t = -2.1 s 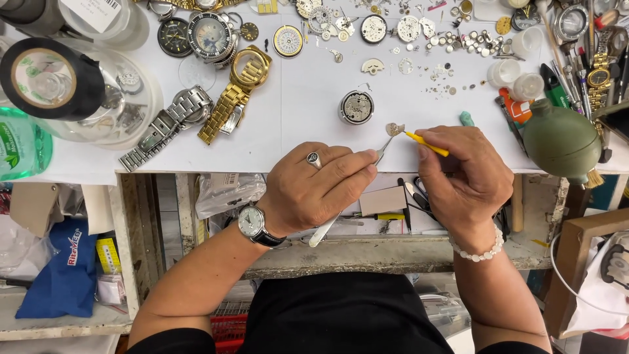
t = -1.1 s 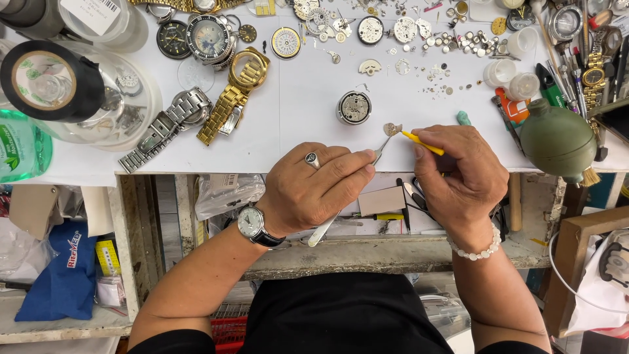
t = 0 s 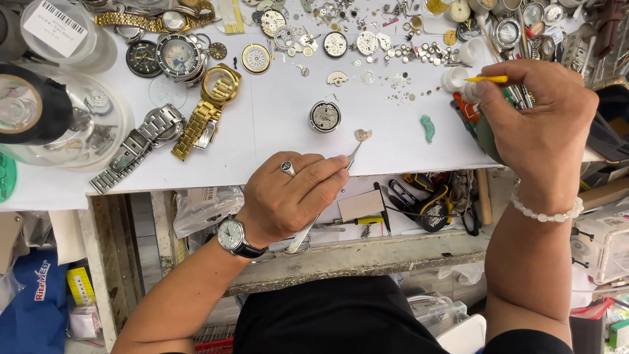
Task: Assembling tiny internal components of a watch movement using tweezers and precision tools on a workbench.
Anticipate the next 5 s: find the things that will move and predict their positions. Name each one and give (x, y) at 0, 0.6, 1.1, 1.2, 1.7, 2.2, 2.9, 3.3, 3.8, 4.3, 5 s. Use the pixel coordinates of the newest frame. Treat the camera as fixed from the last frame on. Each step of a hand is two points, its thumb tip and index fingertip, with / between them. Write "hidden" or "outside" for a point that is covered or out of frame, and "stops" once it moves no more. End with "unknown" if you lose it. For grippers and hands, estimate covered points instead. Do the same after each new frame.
yellow oiler pen: (487, 79) (484, 78) (406, 148) (398, 143) (393, 144) (392, 144) (393, 144) (522, 68) (485, 76) (499, 68) (395, 140)
right hand: (488, 84)/(489, 75) (482, 85)/(486, 74) (402, 148)/(403, 144) (393, 141)/(394, 137) (385, 143)/(385, 139) (384, 143)/(384, 139) (385, 144)/(389, 138) (524, 62)/(522, 59) (484, 78)/(485, 70) (495, 64)/(498, 55) (388, 139)/(388, 135)

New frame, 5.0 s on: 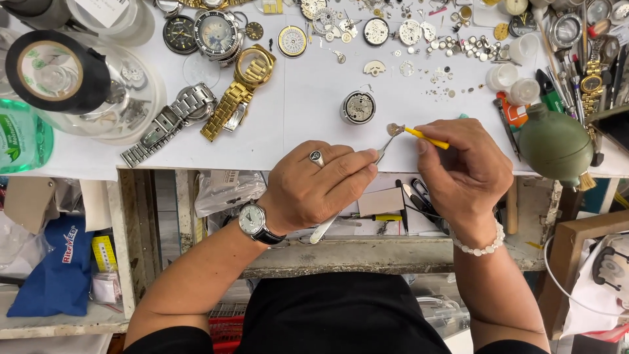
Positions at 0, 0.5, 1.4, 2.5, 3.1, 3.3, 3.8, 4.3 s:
steel tweezers: (352, 188) (352, 187) (357, 208) (506, 163) (459, 194) (452, 193) stops
yellow oiler pen: (427, 138) (423, 137) (457, 145) (461, 147) stops
tiny watch gear: hidden hidden (477, 90) (477, 90) (433, 158) (427, 158) (424, 157) (422, 155)
left hand: (371, 163)/(372, 169) (369, 164)/(372, 170) (379, 184)/(377, 188) (372, 128)/(355, 66) (364, 128)/(350, 69) (368, 128)/(352, 68) (370, 124)/(359, 66) (371, 123)/(360, 66)
right hand: (423, 136)/(424, 132) (420, 134)/(420, 132) (464, 148)/(470, 156) (492, 146)/(511, 138) (457, 207)/(468, 192) (451, 200)/(458, 186) stops

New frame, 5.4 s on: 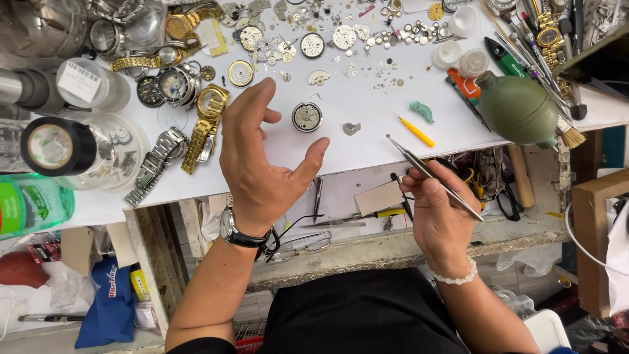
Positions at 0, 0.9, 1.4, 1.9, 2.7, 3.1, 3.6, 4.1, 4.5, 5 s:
steel tweezers: (435, 178) (322, 191) (341, 167) (346, 157) (330, 158) (321, 158) stops
green cleaning putty: (422, 111) (422, 111) (412, 101) (433, 126) (397, 146) (360, 140) (362, 142) (357, 144) (359, 146) (351, 146)
tiny watch gear: (387, 136) hidden hidden (375, 134) (361, 141) (355, 142) (344, 147) (348, 148) (347, 147) hidden
left hand: (324, 137)/(269, 92) (321, 207)/(318, 187) (334, 174)/(330, 163) (324, 163)/(335, 154) (292, 155)/(317, 162) (299, 154)/(310, 160) (293, 150)/(307, 160) (298, 149)/(310, 161) (295, 148)/(309, 159) (286, 147)/(310, 157)
right hand: (430, 183)/(431, 163) (400, 220)/(385, 206) (418, 107)/(416, 107) (431, 129)/(431, 125) (395, 152)/(398, 142) (363, 147)/(359, 141) (364, 152)/(360, 142) (361, 149)/(356, 144) (363, 152)/(357, 150) (357, 149)/(348, 149)

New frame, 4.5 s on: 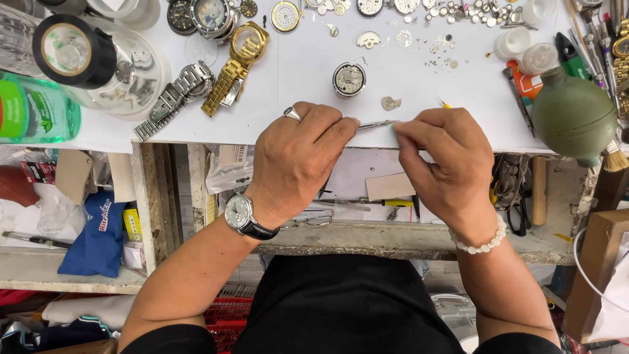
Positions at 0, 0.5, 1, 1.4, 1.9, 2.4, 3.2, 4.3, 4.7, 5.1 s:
green cleaning putty: (395, 125) (387, 122) hidden hidden hidden (402, 119) (458, 86) (421, 115) (406, 127) (395, 126)
left hand: (335, 110)/(347, 125) (325, 107)/(349, 123) (346, 112)/(354, 122) (356, 119)/(355, 121) (353, 117)/(355, 121) (351, 116)/(353, 122) (350, 116)/(352, 124) (336, 119)/(340, 125) (322, 109)/(338, 122) (315, 105)/(331, 123)
right hand: (404, 130)/(399, 126) (398, 126)/(390, 123) (396, 127)/(393, 122) (398, 126)/(393, 118) (404, 126)/(398, 121) (412, 123)/(408, 121) (467, 87)/(467, 89) (475, 110)/(459, 107) (411, 133)/(415, 127) (386, 123)/(382, 119)

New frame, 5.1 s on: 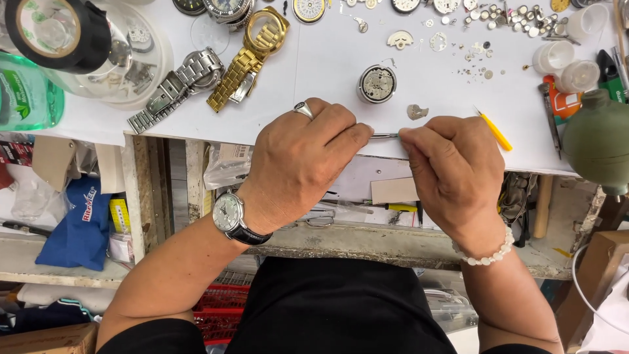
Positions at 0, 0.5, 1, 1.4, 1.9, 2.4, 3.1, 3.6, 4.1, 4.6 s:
green cleaning putty: (425, 141) (411, 139) (421, 138) (419, 139) (431, 140) (420, 139) (443, 133) (426, 138) (429, 136) (424, 134)
tiny watch gear: (405, 135) (403, 135) (413, 136) (417, 137) (418, 136) (420, 137) (428, 139) (419, 136) stops
left hand: (340, 111)/(356, 133) (356, 119)/(361, 130) (360, 121)/(371, 132) (377, 130)/(372, 136) (370, 127)/(373, 132) (372, 130)/(376, 132) (372, 132)/(375, 130) (356, 136)/(362, 127) (360, 140)/(363, 132) (361, 139)/(363, 128)
right hand: (412, 134)/(409, 130) (421, 140)/(418, 138) (434, 138)/(430, 134) (429, 140)/(429, 134) (444, 138)/(440, 132) (431, 138)/(429, 136) (455, 133)/(455, 129) (443, 135)/(437, 137) (447, 133)/(439, 135) (437, 133)/(434, 131)

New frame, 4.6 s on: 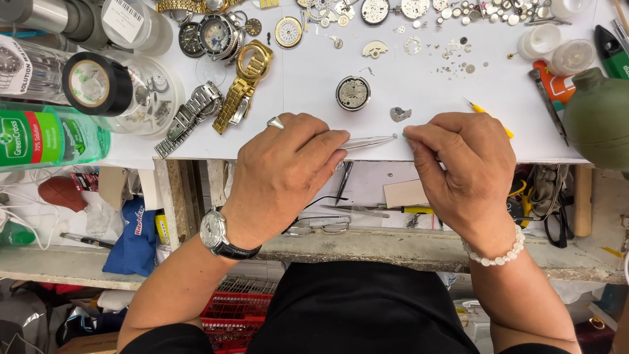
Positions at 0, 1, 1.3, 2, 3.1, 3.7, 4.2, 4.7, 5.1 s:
steel tweezers: (352, 144) (352, 143) (352, 144) (336, 146) (344, 144) (339, 145) (342, 143) stops
green cleaning putty: (405, 135) hidden hidden (389, 136) (385, 135) (382, 137) (383, 136) (384, 135) hidden
tiny watch gear: (395, 136) hidden hidden hidden (371, 138) (370, 139) (373, 136) (375, 134) hidden
left hand: (340, 145)/(339, 136) (339, 139)/(340, 139) (317, 128)/(338, 141) (295, 131)/(312, 154) (322, 128)/(325, 142) (323, 135)/(328, 143) (326, 132)/(331, 138) stops
right hand: (419, 132)/(414, 131) (400, 134)/(395, 130) (403, 135)/(396, 130) (402, 132)/(397, 130) (397, 133)/(392, 129) (396, 133)/(390, 131) (389, 134)/(386, 131) (397, 132)/(392, 128) (389, 135)/(386, 129)

